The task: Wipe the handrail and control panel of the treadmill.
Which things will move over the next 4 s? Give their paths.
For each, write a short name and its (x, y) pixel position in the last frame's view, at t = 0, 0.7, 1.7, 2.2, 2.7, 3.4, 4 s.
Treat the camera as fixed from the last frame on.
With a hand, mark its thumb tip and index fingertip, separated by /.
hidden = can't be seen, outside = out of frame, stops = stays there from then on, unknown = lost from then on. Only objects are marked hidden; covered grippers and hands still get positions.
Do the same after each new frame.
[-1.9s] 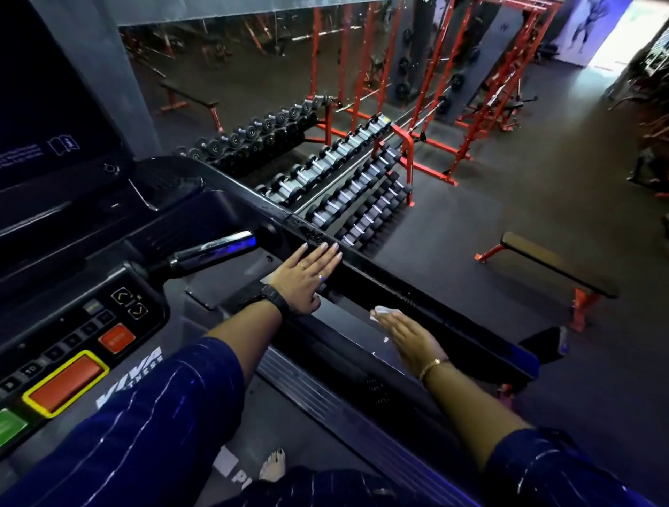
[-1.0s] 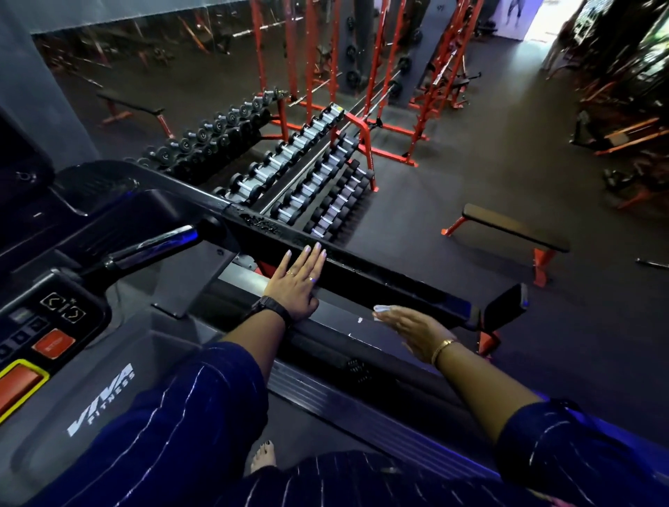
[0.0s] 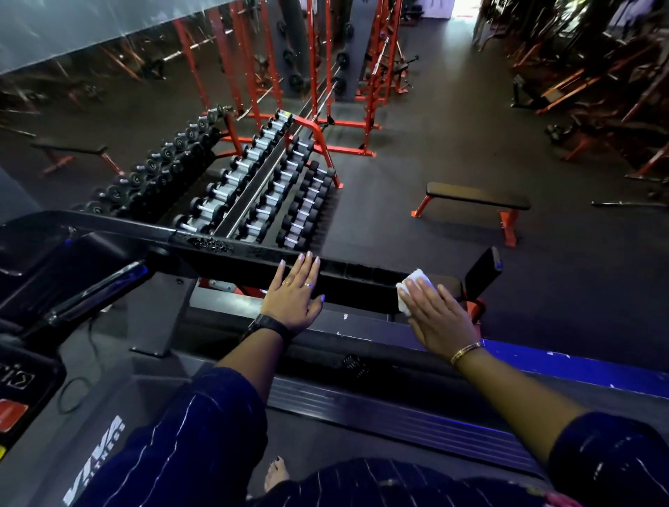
white cleaning wipe: (413, 290) (396, 280) (389, 281) (369, 278) (360, 273) (355, 276) (290, 260)
left hand: (321, 295)/(313, 259) (323, 290)/(314, 259) (318, 287)/(318, 243) (314, 297)/(312, 260) (316, 295)/(315, 258) (300, 280)/(302, 250) (284, 276)/(286, 247)
right hand: (411, 314)/(401, 283) (386, 290)/(401, 270) (384, 292)/(386, 273) (373, 288)/(372, 266) (358, 284)/(359, 267) (350, 300)/(358, 269) (294, 270)/(300, 255)

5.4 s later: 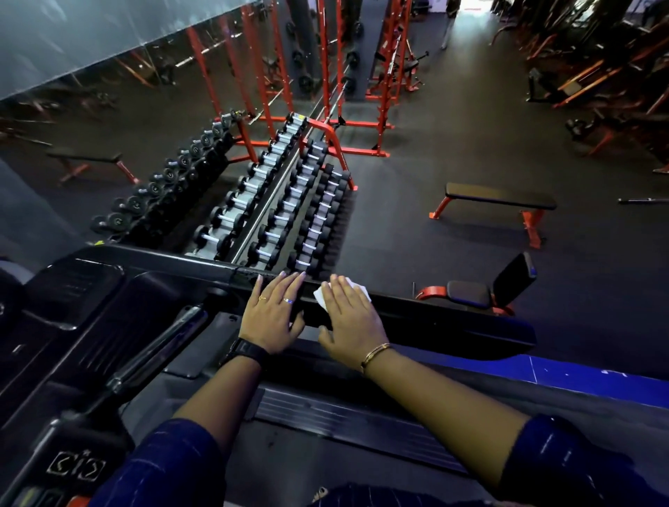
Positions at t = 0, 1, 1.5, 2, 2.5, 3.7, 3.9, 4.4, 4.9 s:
white cleaning wipe: (334, 295) (286, 286) (252, 279) (256, 275) (232, 280) (397, 309) (434, 316) (450, 311) (329, 297)
left hand: (299, 314)/(297, 278) (241, 295)/(207, 256) (229, 294)/(197, 259) (229, 294)/(200, 257) (227, 293)/(200, 258) (350, 314)/(336, 287) (372, 319)/(356, 292) (365, 315)/(354, 291) (307, 312)/(298, 281)
right hand: (329, 328)/(333, 293) (299, 301)/(294, 270) (249, 297)/(249, 280) (258, 286)/(267, 261) (234, 302)/(235, 270) (400, 320)/(408, 296) (438, 327)/(447, 305) (440, 322)/(453, 312) (320, 336)/(332, 276)

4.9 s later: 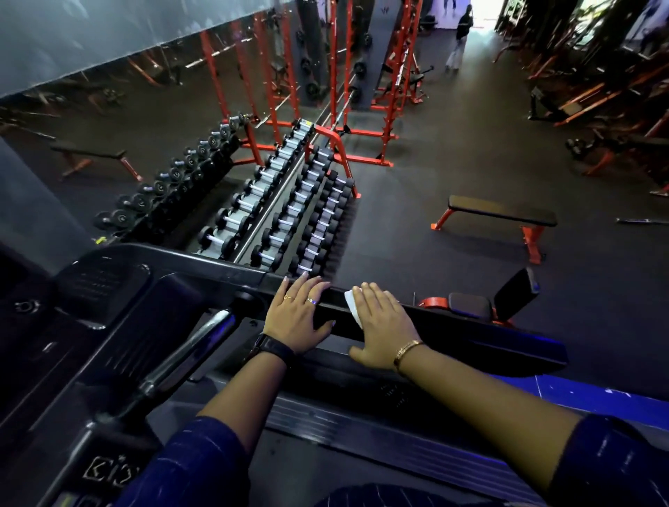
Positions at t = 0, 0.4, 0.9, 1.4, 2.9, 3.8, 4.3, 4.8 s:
white cleaning wipe: (354, 306) (291, 295) (244, 286) (187, 272) (256, 281) (211, 271) (221, 264) (235, 254)
left hand: (332, 321)/(322, 289) (268, 311)/(254, 269) (241, 312)/(212, 281) (246, 308)/(195, 279) (247, 298)/(192, 279) (170, 242)/(160, 242) (168, 245)/(154, 245) (172, 244)/(163, 246)
right hand: (346, 346)/(358, 285) (292, 312)/(286, 273) (249, 287)/(232, 265) (195, 278)/(178, 257) (262, 289)/(244, 263) (209, 265)/(202, 267) unknown

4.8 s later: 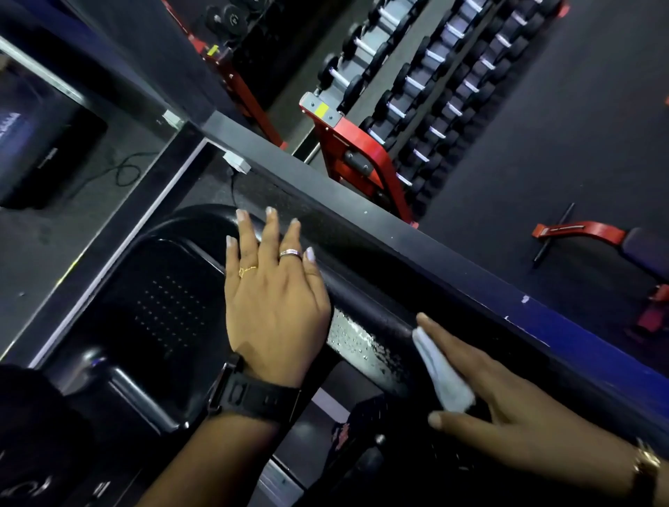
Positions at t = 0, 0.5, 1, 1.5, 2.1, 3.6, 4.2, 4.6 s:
white cleaning wipe: (443, 371) (409, 357) (518, 421) outside outside outside outside outside
left hand: (303, 248)/(286, 221) (362, 276)/(364, 268) (420, 322)/(405, 321) (503, 384)/(476, 371) (578, 440)/(528, 416) outside outside outside
right hand: (420, 438)/(412, 306) (415, 382)/(404, 303) (481, 467)/(488, 402) outside/(588, 439) outside/(641, 499) outside outside outside

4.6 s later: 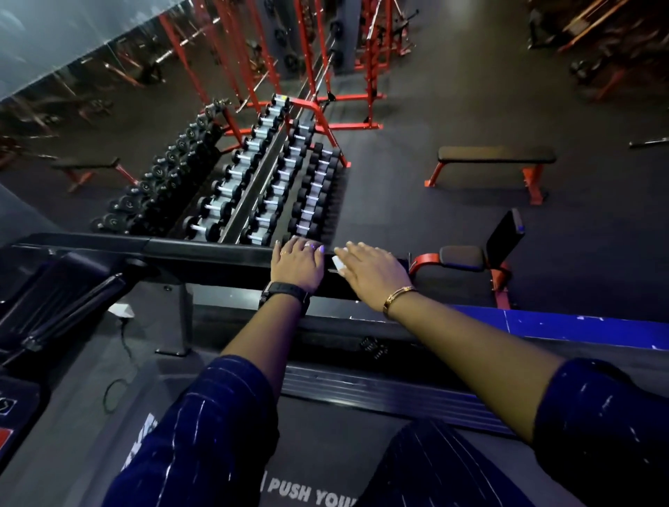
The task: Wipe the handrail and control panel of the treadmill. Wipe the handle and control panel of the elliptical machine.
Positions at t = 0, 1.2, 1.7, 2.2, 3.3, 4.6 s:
white cleaning wipe: (340, 263) (394, 293) (392, 280) (391, 265) outside hidden
left hand: (318, 248)/(314, 244) (367, 246)/(355, 241) unknown
right hand: (342, 267)/(338, 245) (395, 271)/(388, 276) unknown

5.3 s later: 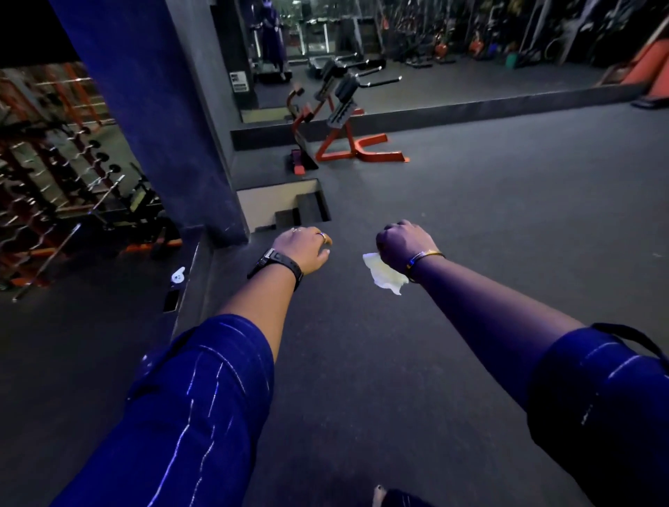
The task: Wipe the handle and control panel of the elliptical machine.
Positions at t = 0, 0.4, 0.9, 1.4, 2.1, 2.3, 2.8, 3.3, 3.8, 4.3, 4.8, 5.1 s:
white cleaning wipe: (385, 273) (435, 250) (517, 198) (572, 181) outside outside outside outside outside outside outside outside
left hand: (331, 248)/(332, 241) (406, 229)/(407, 227) (485, 167)/(485, 167) (553, 144)/(555, 146) outside outside outside outside outside outside outside outside
right hand: (391, 241)/(388, 245) (445, 229)/(441, 231) (527, 175)/(524, 176) (588, 161)/(588, 162) outside outside outside outside outside outside outside outside

